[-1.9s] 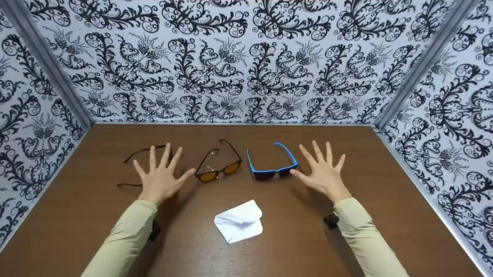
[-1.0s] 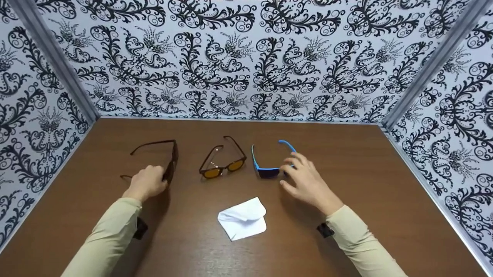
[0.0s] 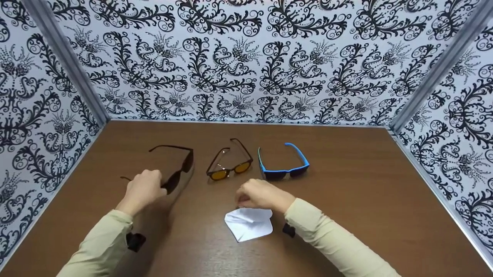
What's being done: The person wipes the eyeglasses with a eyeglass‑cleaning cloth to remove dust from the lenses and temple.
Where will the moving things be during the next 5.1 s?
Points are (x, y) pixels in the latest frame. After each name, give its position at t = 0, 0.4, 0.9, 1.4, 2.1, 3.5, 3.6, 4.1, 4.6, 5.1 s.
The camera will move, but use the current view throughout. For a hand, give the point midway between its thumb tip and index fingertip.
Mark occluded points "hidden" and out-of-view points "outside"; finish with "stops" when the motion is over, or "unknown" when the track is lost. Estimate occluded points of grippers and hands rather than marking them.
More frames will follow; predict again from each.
dark sunglasses: (180, 170) (191, 174) (211, 171) (235, 166) (260, 154) (265, 155) (266, 158) (267, 155) (268, 164) (273, 164)
white cleaning cloth: (249, 223) (248, 224) (246, 199) (254, 190) (252, 191) (263, 192) (267, 186) (262, 194) (271, 189) (268, 201)
left hand: (160, 191) (167, 196) (187, 195) (209, 189) (235, 188) (247, 184) (247, 185) (248, 184) (252, 192) (252, 190)
right hand: (241, 208) (241, 212) (253, 193) (260, 180) (256, 171) (260, 174) (264, 170) (258, 181) (267, 172) (261, 189)

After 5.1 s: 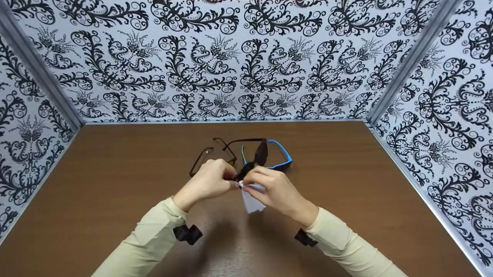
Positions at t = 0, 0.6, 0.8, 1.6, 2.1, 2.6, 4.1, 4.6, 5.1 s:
dark sunglasses: (255, 162) (257, 159) (258, 159) (261, 158) (258, 163) (259, 162) (254, 172) (257, 179) (252, 184)
white cleaning cloth: (252, 199) (257, 190) (253, 195) (255, 197) (260, 190) (257, 199) (279, 185) (277, 183) (278, 187)
left hand: (235, 189) (241, 189) (242, 185) (241, 185) (240, 192) (242, 188) (234, 196) (235, 203) (225, 207)
right hand: (245, 188) (251, 175) (248, 182) (250, 185) (257, 176) (254, 186) (280, 170) (272, 172) (277, 174)

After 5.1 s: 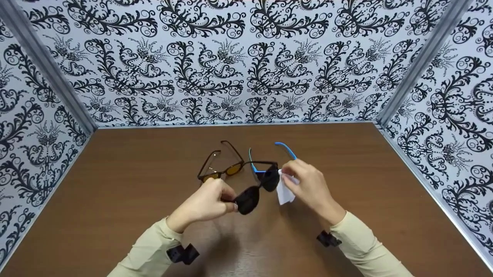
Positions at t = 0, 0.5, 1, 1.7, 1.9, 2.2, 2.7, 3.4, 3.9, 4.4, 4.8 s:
white cleaning cloth: (285, 190) (275, 195) (278, 184) (280, 184) (273, 187) (274, 194) (275, 186) (278, 182) (280, 190) (275, 182) (278, 193)
right hand: (284, 176) (268, 186) (273, 173) (276, 172) (269, 178) (270, 181) (270, 177) (273, 173) (275, 178) (269, 178) (271, 183)

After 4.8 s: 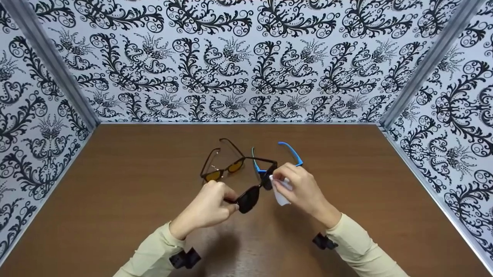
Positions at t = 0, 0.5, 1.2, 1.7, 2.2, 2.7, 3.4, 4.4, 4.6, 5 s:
dark sunglasses: (259, 186) (257, 177) (244, 157) (247, 166) (221, 175) (221, 174) (220, 171) (239, 176) (241, 178) (243, 178)
white cleaning cloth: (281, 193) (286, 182) (277, 202) (262, 210) (261, 212) (259, 213) (265, 215) (246, 212) (244, 210) (244, 206)
brown glasses with amber lenses: (224, 168) (224, 168) (224, 168) (224, 168) (219, 164) (215, 162) stops
left hand: (239, 210) (241, 203) (225, 183) (228, 183) (219, 183) (214, 177) (199, 176) (231, 201) (237, 206) (241, 211)
right hand: (275, 182) (290, 169) (279, 191) (262, 199) (260, 200) (258, 202) (264, 203) (244, 193) (242, 195) (244, 190)

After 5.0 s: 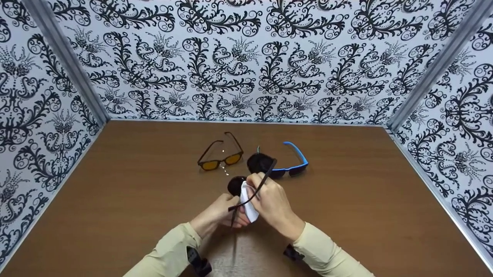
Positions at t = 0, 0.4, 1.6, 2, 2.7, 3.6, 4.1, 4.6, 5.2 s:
dark sunglasses: (249, 175) (254, 179) (268, 181) (267, 183) (270, 182) (272, 178) (273, 177) (269, 179) (273, 182)
white cleaning cloth: (249, 203) (252, 208) (258, 213) (264, 209) (264, 212) (265, 196) (267, 208) (277, 196) (285, 193)
left hand: (245, 208) (246, 210) (250, 204) (250, 205) (250, 204) stops
right hand: (249, 188) (250, 186) (247, 194) (258, 189) (257, 197) (264, 191) (256, 193) (273, 182) (292, 173)

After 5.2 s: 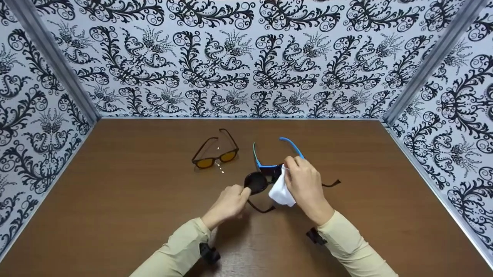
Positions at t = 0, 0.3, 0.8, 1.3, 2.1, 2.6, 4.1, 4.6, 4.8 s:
white cleaning cloth: (281, 190) (282, 189) (285, 202) (284, 185) (283, 181) (276, 185) (281, 186) (273, 194) (277, 194)
right hand: (288, 170) (288, 168) (286, 182) (289, 167) (291, 164) (279, 171) (287, 167) (278, 176) (282, 176)

